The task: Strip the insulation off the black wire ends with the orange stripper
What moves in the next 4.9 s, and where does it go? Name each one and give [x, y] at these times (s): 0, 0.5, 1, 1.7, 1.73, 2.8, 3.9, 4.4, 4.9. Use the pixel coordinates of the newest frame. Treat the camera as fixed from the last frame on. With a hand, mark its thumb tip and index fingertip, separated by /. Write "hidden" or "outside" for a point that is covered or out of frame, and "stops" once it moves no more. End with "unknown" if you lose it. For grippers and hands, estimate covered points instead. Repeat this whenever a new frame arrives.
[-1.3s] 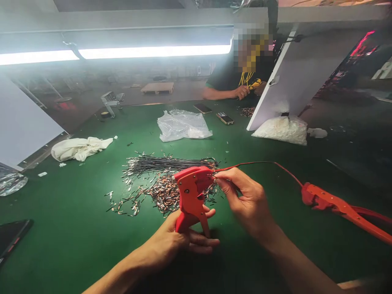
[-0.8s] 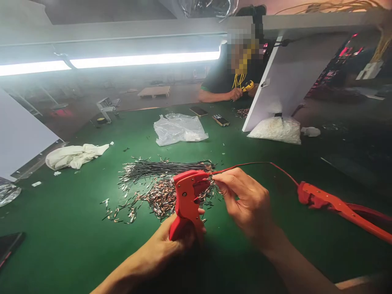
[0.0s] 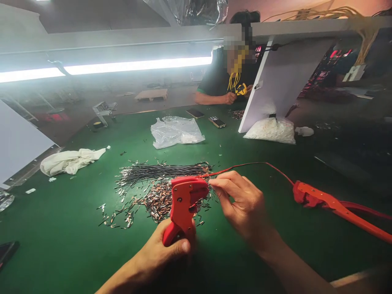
orange and red wire stripper: [183, 210] [182, 212] [182, 210] [179, 209] [180, 208] [181, 209] [182, 209] [182, 212] [186, 218]
short black wire: [208, 182] hidden hidden [215, 177] [215, 177] [212, 181] hidden hidden hidden
left hand: [189, 246]/[191, 247] [192, 251]/[186, 245] [194, 239]/[185, 242] [189, 262]/[195, 237] [189, 262]/[196, 236] [176, 272]/[193, 240] [180, 258]/[183, 250] [191, 248]/[175, 251] [186, 284]/[195, 248]
right hand: [216, 184]/[209, 185] [217, 189]/[208, 189] [213, 189]/[205, 190] [223, 180]/[215, 179] [223, 180]/[216, 179] [214, 184]/[213, 186] [208, 189]/[209, 192] [209, 192]/[208, 198] [213, 189]/[211, 195]

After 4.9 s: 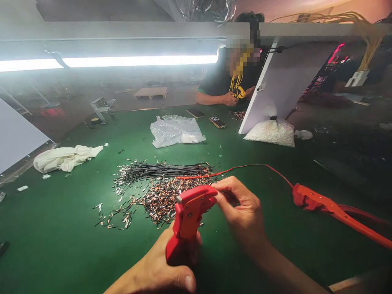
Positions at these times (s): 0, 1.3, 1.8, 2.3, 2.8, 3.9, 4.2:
orange and red wire stripper: [187, 220] [183, 213] [181, 214] [184, 216] [183, 215] [170, 203] [173, 204]
left hand: [187, 291]/[196, 250] [179, 269]/[189, 258] [190, 251]/[178, 255] [183, 275]/[193, 258] [177, 271]/[194, 255] [176, 238]/[189, 234] [177, 241]/[188, 238]
right hand: [215, 191]/[213, 197] [210, 191]/[210, 192] [211, 192]/[210, 196] [213, 190]/[213, 195] [213, 190]/[213, 195] [222, 185]/[225, 185] [220, 188]/[225, 188]

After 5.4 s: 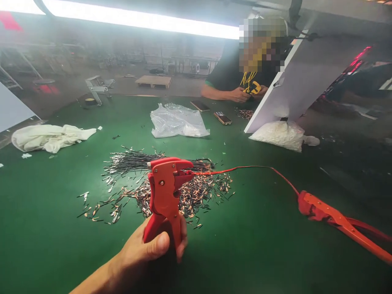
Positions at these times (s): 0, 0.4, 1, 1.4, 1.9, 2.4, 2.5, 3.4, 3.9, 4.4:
orange and red wire stripper: [164, 198] [168, 199] [163, 197] [149, 189] [159, 202] [168, 210] [173, 211] [176, 207] [175, 205] [175, 203]
short black wire: hidden hidden [187, 265] [218, 182] [217, 180] [216, 184] [218, 188] [218, 198] [200, 202] [195, 202]
left hand: [167, 236]/[184, 235] [169, 238]/[183, 242] [163, 233]/[181, 238] [153, 220]/[173, 220] [161, 243]/[175, 240] [174, 275]/[173, 257] [177, 276]/[173, 256] [178, 260]/[179, 249] [177, 260]/[181, 248] [182, 252]/[188, 239]

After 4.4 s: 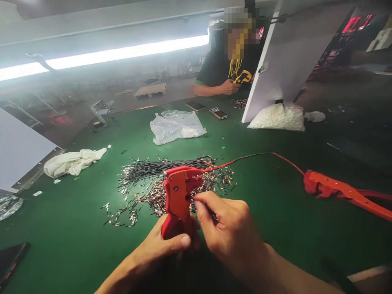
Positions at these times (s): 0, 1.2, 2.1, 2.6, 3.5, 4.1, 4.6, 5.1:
orange and red wire stripper: [179, 202] [168, 194] [182, 204] [176, 202] [174, 200] [173, 197] [178, 200] [178, 198]
short black wire: [194, 198] hidden [195, 197] [187, 198] [186, 209] [188, 208] [190, 207] [190, 205]
left hand: [188, 240]/[196, 231] [181, 212]/[183, 210] [207, 231]/[203, 229] [198, 226]/[191, 230] [199, 222]/[187, 229] [200, 222]/[198, 213] [202, 225]/[192, 218] [206, 224]/[192, 207]
right hand: [200, 203]/[193, 208] [199, 203]/[198, 217] [199, 203]/[191, 205] [197, 206]/[190, 204] [196, 214]/[188, 215] [197, 211]/[188, 211] stops

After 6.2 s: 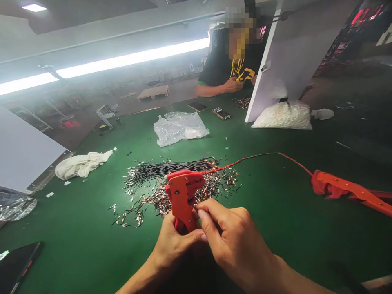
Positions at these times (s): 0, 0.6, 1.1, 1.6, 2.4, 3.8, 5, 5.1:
orange and red wire stripper: [182, 201] [181, 202] [181, 201] [165, 195] [194, 182] [196, 187] [212, 175] [204, 181]
short black wire: [194, 208] [213, 188] [207, 198] [195, 213] [182, 213] [161, 209] hidden hidden
left hand: [210, 237]/[196, 224] [204, 237]/[196, 217] [202, 234]/[194, 214] [185, 210]/[189, 209] [186, 215]/[194, 206] [175, 216]/[174, 213] [201, 231]/[190, 211] [205, 233]/[197, 215]
right hand: [205, 212]/[194, 219] [219, 188]/[213, 195] [210, 198]/[206, 205] [194, 213]/[199, 217] [188, 218]/[183, 220] [196, 221]/[192, 207] [200, 200]/[196, 183] [196, 212]/[190, 190]

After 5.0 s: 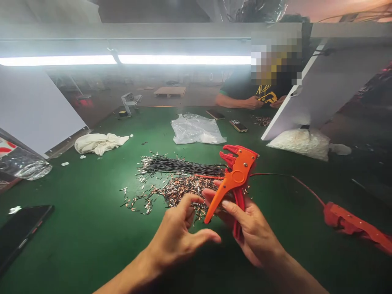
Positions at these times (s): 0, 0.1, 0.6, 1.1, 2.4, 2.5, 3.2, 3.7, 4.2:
orange and red wire stripper: [236, 179] [226, 183] [214, 191] [231, 182] [217, 197] [210, 204] [208, 205] [207, 203] [226, 186]
left hand: [215, 229]/[204, 208] [218, 232]/[211, 213] [201, 229]/[206, 226] [189, 201]/[192, 207] [178, 195]/[180, 200] [182, 199]/[185, 203] [189, 208]/[189, 220] [191, 212]/[192, 226] [184, 195]/[186, 199]
right hand: [222, 199]/[216, 183] [215, 209]/[209, 188] [218, 241]/[198, 209] [224, 216]/[216, 194] [214, 243]/[200, 217] [207, 242]/[197, 223] [205, 236]/[198, 235] [203, 225]/[207, 238] [234, 213]/[215, 216]

